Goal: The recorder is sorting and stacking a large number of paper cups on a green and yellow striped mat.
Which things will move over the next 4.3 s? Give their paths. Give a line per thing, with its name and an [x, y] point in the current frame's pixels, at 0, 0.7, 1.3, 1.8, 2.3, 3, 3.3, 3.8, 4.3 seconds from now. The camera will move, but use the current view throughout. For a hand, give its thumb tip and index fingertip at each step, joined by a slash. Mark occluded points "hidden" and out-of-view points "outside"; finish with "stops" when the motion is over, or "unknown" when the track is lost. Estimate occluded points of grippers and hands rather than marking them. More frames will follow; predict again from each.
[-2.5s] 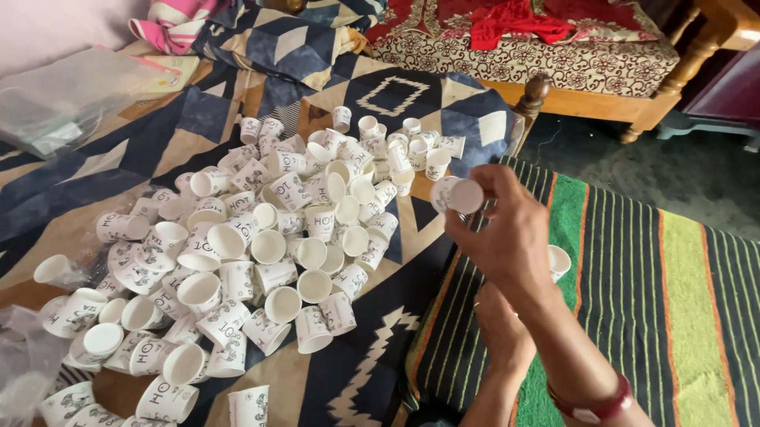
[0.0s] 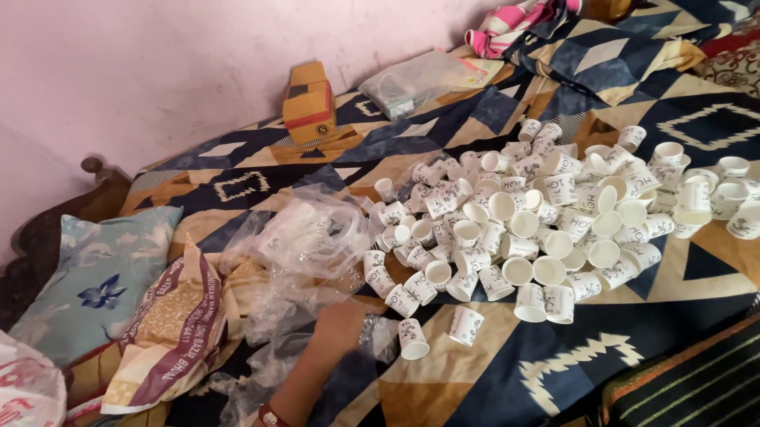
clear plastic sleeve: [375, 336] [576, 261] outside outside outside outside outside outside outside
left hand: [357, 325]/[360, 319] [617, 258]/[598, 221] outside outside outside outside outside outside outside

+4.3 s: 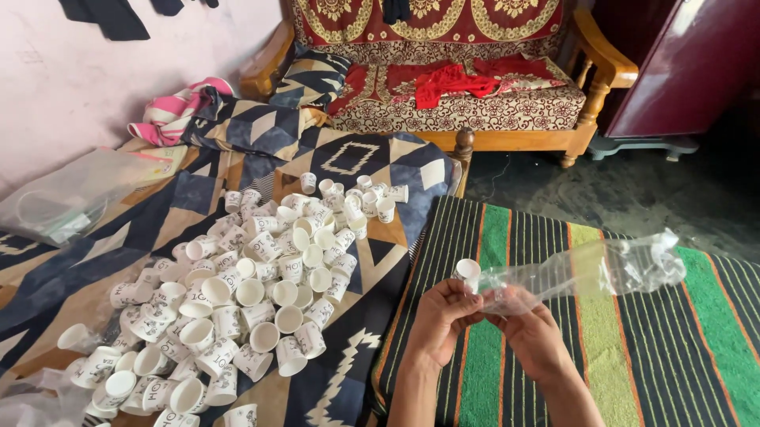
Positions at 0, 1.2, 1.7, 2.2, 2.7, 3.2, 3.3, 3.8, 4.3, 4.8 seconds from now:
tall stack of paper cups: [465, 279] [465, 279] [465, 279] [465, 279] [465, 279] [465, 279] [465, 279] [465, 279] [465, 279] [459, 295]
clear plastic sleeve: [582, 273] [489, 227] [507, 242] [518, 251] [480, 232] [479, 236] [479, 237] [468, 262] [464, 275] [462, 273]
left hand: [476, 295]/[469, 291] [449, 258]/[447, 267] [450, 259]/[446, 268] [455, 255]/[450, 264] [446, 275]/[445, 284] [445, 276]/[444, 287] [444, 277]/[444, 288] [439, 291]/[440, 304] [437, 304]/[433, 309] [469, 320]/[451, 292]
right hand: [515, 293]/[499, 286] [486, 265]/[481, 263] [487, 272]/[483, 273] [487, 270]/[479, 268] [480, 285]/[477, 292] [481, 293]/[478, 298] [480, 293]/[475, 296] [471, 308]/[469, 314] [472, 313]/[474, 317] [446, 296]/[467, 267]

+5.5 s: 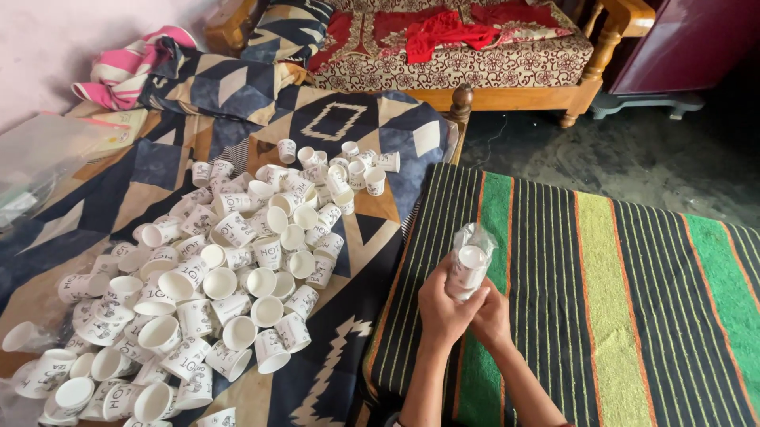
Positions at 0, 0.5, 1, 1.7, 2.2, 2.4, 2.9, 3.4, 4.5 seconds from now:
tall stack of paper cups: [467, 273] [466, 272] [434, 270] [442, 254] [441, 255] [455, 256] [463, 268] [470, 275] [469, 276]
clear plastic sleeve: [469, 261] [468, 268] [433, 270] [446, 252] [444, 252] [458, 251] [473, 252] [478, 261] [470, 274]
left hand: [484, 288]/[455, 253] [479, 295]/[464, 266] [451, 274]/[434, 262] [419, 267]/[417, 269] [436, 275]/[384, 272] [455, 285]/[406, 246] [471, 287]/[451, 261] [484, 304]/[460, 261] [490, 297]/[460, 261]
right hand: [454, 297]/[468, 273] [476, 281]/[494, 234] [488, 302]/[498, 254] [487, 248]/[488, 236] [481, 239]/[480, 227] [479, 234]/[481, 226] [459, 282]/[487, 209] [481, 252]/[485, 238] [460, 310]/[482, 275]

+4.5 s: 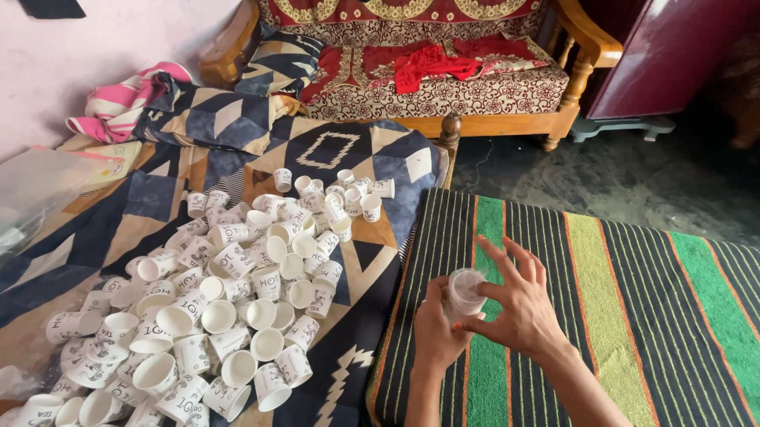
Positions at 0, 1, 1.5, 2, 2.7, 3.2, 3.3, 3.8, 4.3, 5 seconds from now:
tall stack of paper cups: [464, 295] [470, 298] [472, 299] [458, 291] [505, 296] [563, 224] [563, 218] [559, 218] [563, 218] [574, 225]
clear plastic sleeve: [465, 293] [470, 298] [472, 299] [458, 291] [505, 296] [563, 224] [563, 218] [559, 218] [563, 218] [574, 225]
left hand: [485, 315]/[455, 281] [486, 313]/[464, 281] [489, 316]/[461, 275] [448, 286]/[415, 270] [457, 299]/[481, 314] [457, 294]/[472, 314] [459, 294]/[472, 313] [470, 295]/[477, 310] [477, 297]/[481, 308] [488, 307]/[490, 311]
right hand: [458, 328]/[477, 294] [450, 336]/[473, 304] [447, 339]/[470, 300] [526, 317]/[548, 300] [487, 311]/[505, 291] [546, 231]/[578, 216] [545, 228]/[577, 213] [540, 229]/[573, 206] [542, 230]/[576, 211] [552, 239]/[585, 225]

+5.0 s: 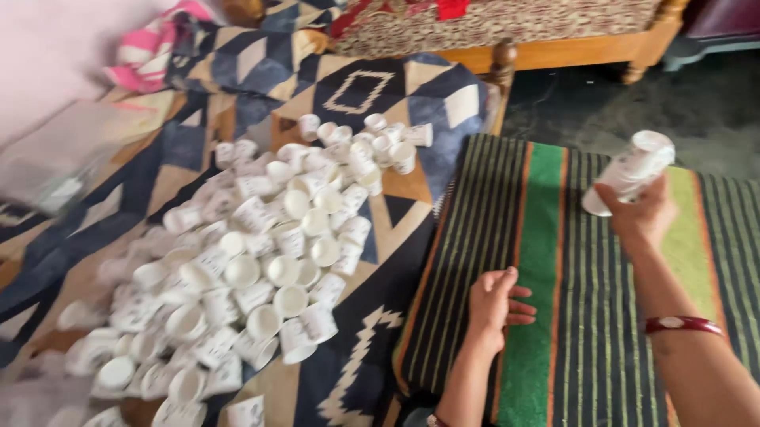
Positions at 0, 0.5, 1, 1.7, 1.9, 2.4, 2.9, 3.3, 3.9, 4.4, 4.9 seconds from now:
tall stack of paper cups: [628, 173] hidden hidden [598, 171] stops
clear plastic sleeve: [628, 173] hidden hidden [598, 171] stops
white printed paper cup: hidden hidden hidden [333, 233] [412, 261] [485, 296] [488, 303] [489, 304] [487, 305] [487, 305] [489, 312]
white printed paper cup: hidden hidden hidden hidden hidden hidden hidden [282, 203] [290, 235] [429, 275] [480, 290]
white printed paper cup: hidden hidden hidden hidden hidden hidden hidden hidden [463, 273] [515, 260] [515, 260]
white printed paper cup: hidden hidden hidden hidden hidden hidden hidden hidden [365, 248] [379, 271] [393, 297]
white printed paper cup: hidden hidden hidden hidden hidden hidden hidden hidden [385, 303] [388, 329] [391, 358]
left hand: [510, 271]/[513, 273] [451, 323]/[453, 328] [413, 309]/[415, 301] [421, 302]/[428, 310] [422, 302]/[427, 309] [339, 276]/[330, 276] [284, 199]/[268, 212] [286, 211]/[265, 196] [298, 245]/[271, 214] [439, 280]/[417, 268] [487, 303]/[466, 279]
right hand: [597, 190]/[642, 172] [499, 217]/[524, 202] [258, 257]/[240, 216] [333, 253]/[339, 214] [403, 281]/[416, 232] [469, 311]/[495, 286] [473, 315]/[499, 290] [475, 317]/[501, 292] [470, 322]/[524, 281] [461, 328]/[509, 289] [467, 330]/[506, 290]

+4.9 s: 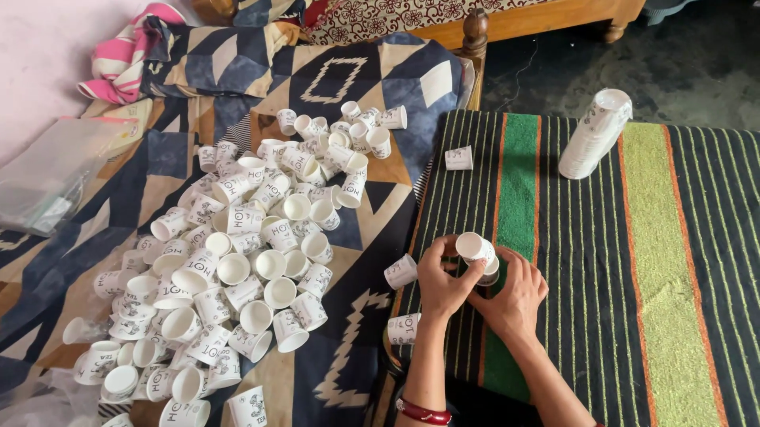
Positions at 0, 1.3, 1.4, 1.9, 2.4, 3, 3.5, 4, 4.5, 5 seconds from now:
white printed paper cup: [487, 273] [471, 269] [469, 269] [469, 269] [469, 265] [469, 270] [469, 268] hidden hidden hidden
white printed paper cup: [458, 158] [380, 143] [378, 144] [376, 148] [322, 202] [341, 259] [320, 274] [387, 272] [373, 265] [354, 267]
white printed paper cup: [401, 272] [401, 272] [401, 272] [401, 272] [401, 272] [401, 272] [401, 272] [394, 268] [394, 253] [496, 224]
left hand: [481, 260]/[462, 241] [473, 283]/[464, 255] [473, 281]/[463, 255] [471, 284]/[463, 255] [471, 283]/[465, 254] [474, 283]/[465, 253] [474, 284]/[464, 256] [471, 261]/[458, 240] [467, 251]/[464, 237] [479, 279]/[466, 252]
right hand: [468, 291]/[501, 250] [450, 164]/[448, 131] [450, 164]/[444, 131] [449, 162]/[443, 138] [472, 222]/[494, 192] [472, 271]/[483, 235] [456, 268]/[471, 230] [391, 272]/[370, 254] [379, 273]/[369, 241] [463, 248]/[485, 214]

